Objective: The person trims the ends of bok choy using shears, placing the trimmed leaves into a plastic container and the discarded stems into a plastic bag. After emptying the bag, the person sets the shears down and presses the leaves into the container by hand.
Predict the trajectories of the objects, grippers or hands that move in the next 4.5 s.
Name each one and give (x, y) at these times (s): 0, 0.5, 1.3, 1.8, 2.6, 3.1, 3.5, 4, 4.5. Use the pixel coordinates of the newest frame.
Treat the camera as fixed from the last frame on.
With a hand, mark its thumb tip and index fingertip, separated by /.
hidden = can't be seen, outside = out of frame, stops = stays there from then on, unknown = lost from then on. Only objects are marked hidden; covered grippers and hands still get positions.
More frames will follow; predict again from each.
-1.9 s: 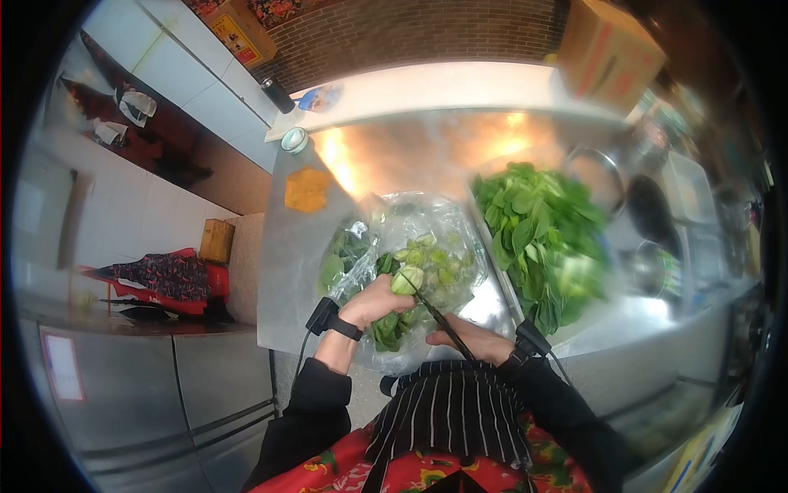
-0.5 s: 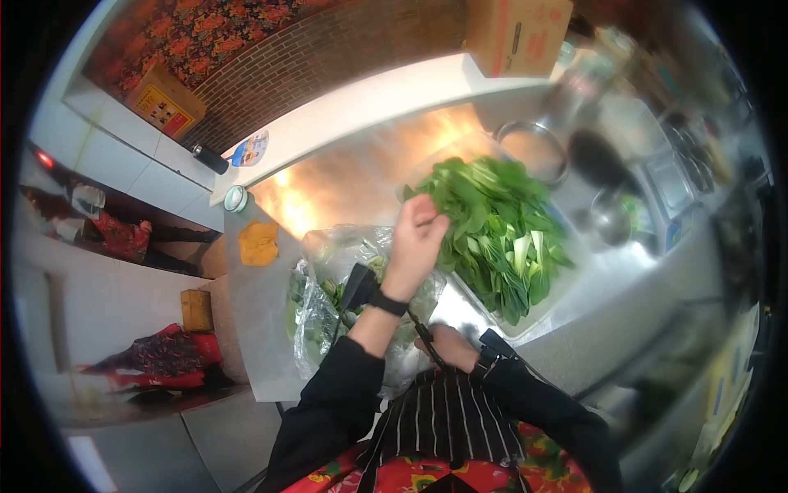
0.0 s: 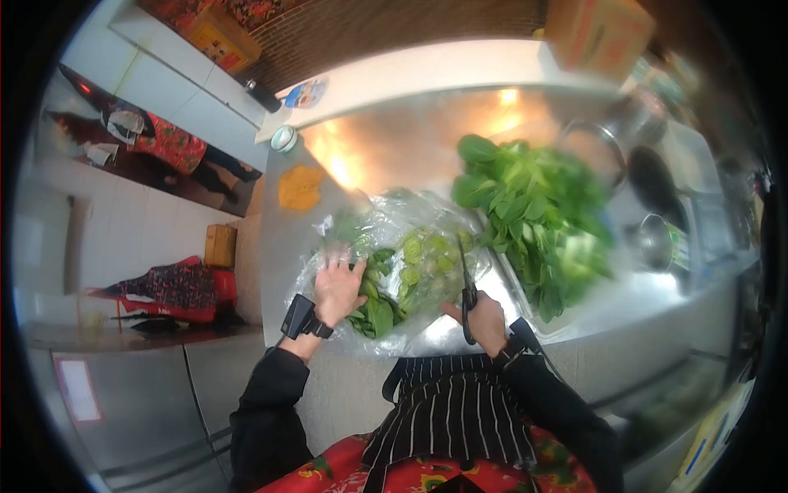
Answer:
black kitchen shears: (468, 291) (466, 307) (466, 325) (451, 322) (423, 310) (430, 309) (442, 341) (452, 322) (519, 348)
bok choy head: hidden hidden (353, 247) (371, 262) (378, 280) (377, 267) (537, 243) (571, 260) (571, 260)
left hand: (365, 297)/(361, 257) (349, 250)/(354, 236) (353, 253)/(350, 240) (374, 274)/(375, 244) (390, 292)/(390, 268) (389, 270)/(391, 264) (551, 243)/(545, 222) (424, 251)/(422, 251) (550, 239)/(552, 233)
right hand: (443, 307)/(470, 309) (453, 330)/(465, 322) (448, 344)/(455, 338) (434, 344)/(448, 343) (405, 333)/(431, 326) (421, 320)/(431, 340) (429, 336)/(437, 353) (441, 332)/(446, 344) (497, 357)/(491, 365)

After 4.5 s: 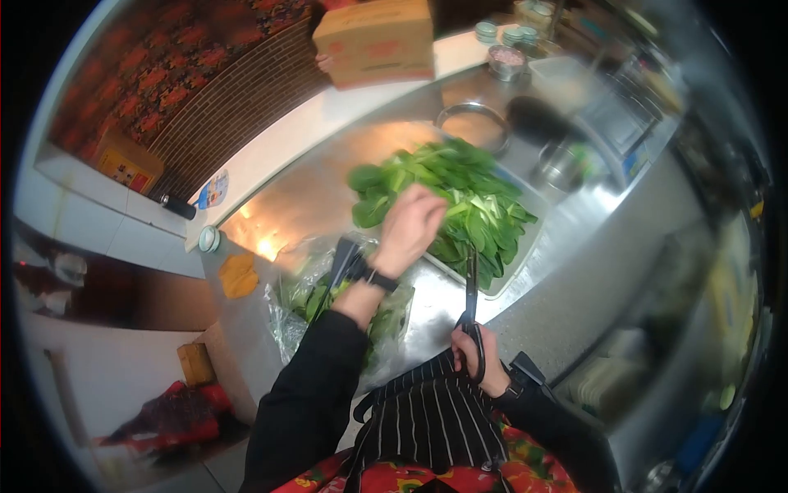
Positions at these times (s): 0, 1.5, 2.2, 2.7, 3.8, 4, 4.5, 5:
black kitchen shears: (470, 316) (420, 331) (415, 331) (410, 336) (394, 343) (380, 339) (371, 332) (372, 330)
bok choy head: hidden (351, 325) (350, 332) (350, 332) (336, 325) stops
left hand: (440, 212)/(440, 207) (358, 336)/(344, 316) (347, 319)/(345, 316) (328, 317)/(329, 317) (347, 329)/(337, 307) (348, 333)/(340, 313) (349, 327)/(347, 313) (345, 322)/(330, 310)
right hand: (454, 332)/(454, 342) (412, 348)/(421, 353) (409, 351)/(420, 358) (403, 353)/(416, 364) (388, 370)/(408, 356) (374, 369)/(396, 348) (369, 353)/(376, 347) (355, 345)/(380, 341)

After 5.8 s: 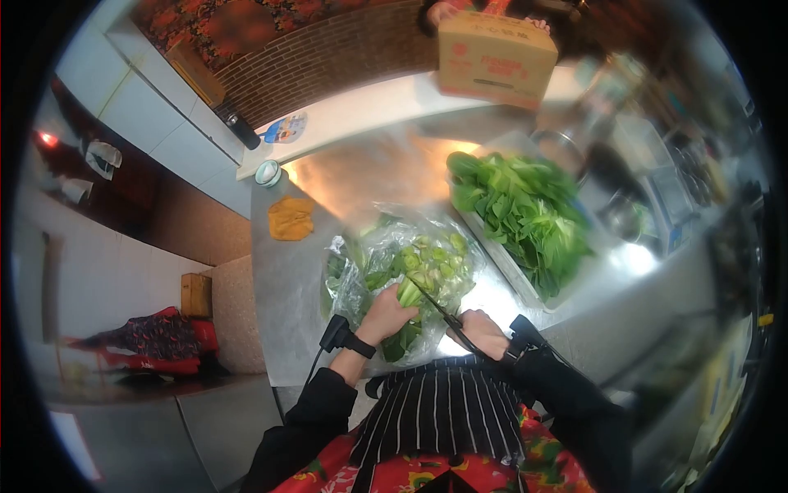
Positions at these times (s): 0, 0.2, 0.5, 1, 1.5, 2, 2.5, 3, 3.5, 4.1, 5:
black kitchen shears: (448, 318) (448, 316) (448, 309) (537, 328) (560, 347) (494, 322) (482, 325) (474, 325) (453, 319) (442, 317) (491, 312)
bok choy head: (405, 307) (411, 310) (400, 305) (530, 242) (562, 253) hidden hidden hidden hidden hidden hidden
bok choy head: hidden hidden hidden hidden hidden (390, 315) (407, 292) (402, 286) (408, 316) (395, 323) (435, 278)
left hand: (416, 309)/(408, 292) (418, 316)/(408, 297) (411, 307)/(399, 288) (548, 238)/(540, 222) (499, 288)/(492, 270) (399, 334)/(403, 309) (408, 325)/(405, 307) (411, 289)/(391, 271) (425, 324)/(419, 298) (407, 320)/(406, 309) (458, 289)/(448, 261)
right hand: (448, 330)/(463, 331) (444, 332)/(461, 335) (446, 324)/(458, 330) (518, 346)/(513, 350) (545, 357)/(539, 359) (491, 345)/(492, 347) (476, 348)/(476, 347) (463, 343)/(470, 335) (448, 348)/(461, 329) (447, 335)/(463, 334) (484, 331)/(484, 331)

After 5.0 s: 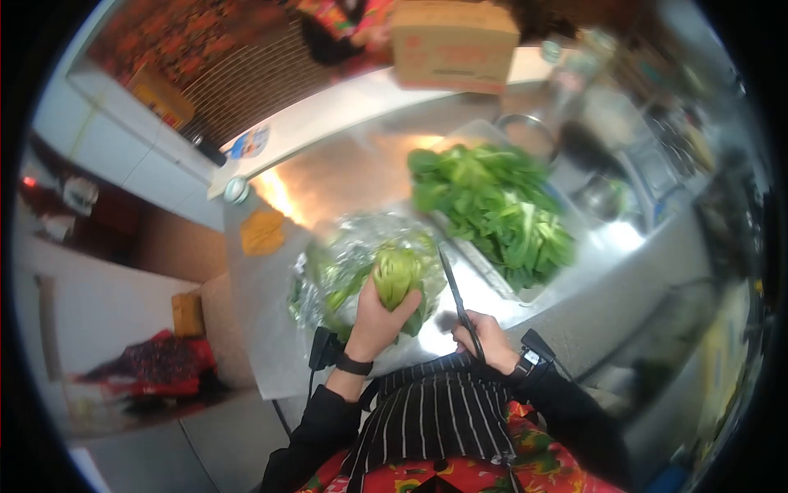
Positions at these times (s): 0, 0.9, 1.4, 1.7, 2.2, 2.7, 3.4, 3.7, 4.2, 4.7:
black kitchen shears: (462, 312) (494, 320) (439, 315) (440, 323) (393, 277) (397, 267) (395, 325) (394, 327) (419, 329) (433, 321)
bok choy head: (394, 286) (520, 238) stops
bok choy head: hidden (348, 286) (367, 276) (375, 291) (377, 312) (339, 346) (352, 310) (363, 313) (378, 276) (485, 152)
left hand: (417, 297)/(405, 268) (350, 310)/(343, 302) (358, 297)/(351, 283) (367, 311)/(361, 292) (366, 301)/(368, 290) (347, 337)/(349, 326) (352, 312)/(339, 307) (358, 321)/(344, 312) (395, 263)/(379, 248) (430, 223)/(428, 229)
right hand: (455, 332)/(456, 332) (485, 336)/(485, 338) (438, 341)/(445, 338) (437, 346)/(445, 337) (382, 309)/(397, 297) (400, 292)/(409, 283) (384, 352)/(415, 341) (384, 348)/(412, 344) (412, 338)/(432, 346) (424, 333)/(437, 344)

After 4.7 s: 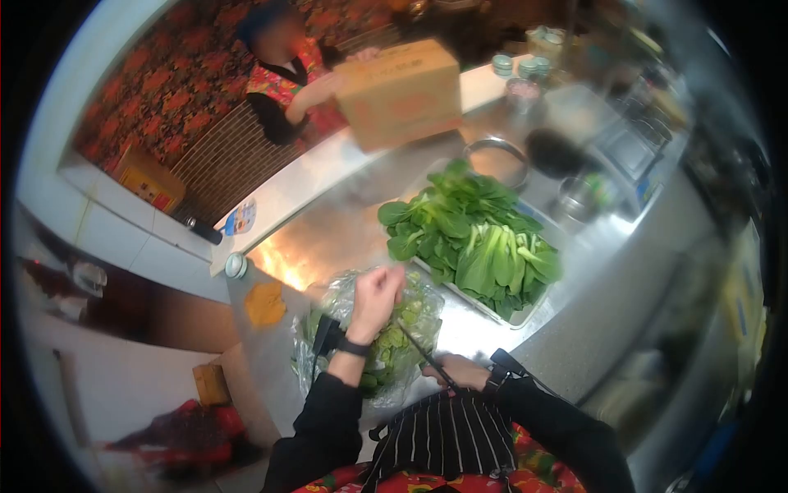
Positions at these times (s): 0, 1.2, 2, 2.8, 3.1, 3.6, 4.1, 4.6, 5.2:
black kitchen shears: (430, 360) (405, 359) (411, 373) (423, 360) (424, 361) (423, 356) (409, 359) (418, 373) (425, 362)
bok choy head: hidden (354, 344) (377, 303) (486, 263) (486, 263) (486, 263) (486, 263) (486, 263) hidden
bok choy head: hidden hidden hidden hidden (328, 336) (347, 334) (357, 349) (392, 294) (460, 245)
left hand: (402, 274)/(402, 279) (370, 350)/(354, 341) (394, 305)/(382, 286) (341, 364)/(334, 343) (329, 346)/(322, 339) (357, 333)/(351, 312) (375, 344)/(365, 339) (406, 293)/(401, 285) (333, 353)/(333, 348)
right hand: (422, 373)/(439, 380) (397, 378)/(421, 379) (408, 385)/(427, 393) (420, 372)/(433, 381) (421, 373)/(434, 382) (420, 371)/(436, 383) (405, 372)/(422, 376) (405, 376)/(426, 388) (418, 371)/(438, 387)

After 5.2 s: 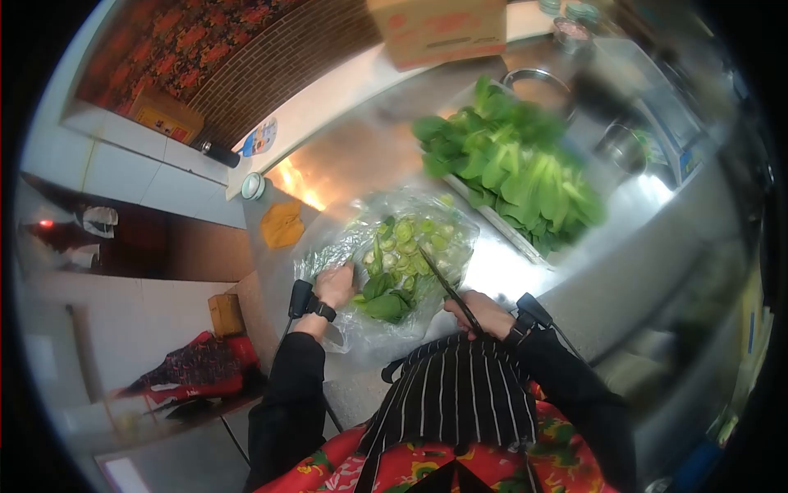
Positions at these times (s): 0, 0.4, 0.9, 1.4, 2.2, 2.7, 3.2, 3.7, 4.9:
black kitchen shears: (453, 295) (450, 297) (452, 296) (450, 295) (424, 294) (422, 293) (432, 301) hidden (440, 313)
bok choy head: hidden hidden (370, 264) (379, 265) (381, 274) (385, 276) (374, 276) (570, 192) (575, 216)
left hand: (352, 278)/(352, 272) (336, 272)/(337, 263) (360, 278)/(361, 244) (389, 280)/(371, 255) (394, 289)/(373, 269) (398, 291)/(378, 279) (390, 279)/(370, 255) (585, 197)/(568, 148) (568, 185)/(566, 177)
right hand: (445, 304)/(464, 325) (448, 308)/(464, 327) (448, 311)/(459, 324) (447, 316)/(458, 316) (416, 318)/(439, 312) (419, 308)/(443, 313) (428, 316)/(447, 315) (444, 317)/(440, 310) (438, 327)/(449, 332)

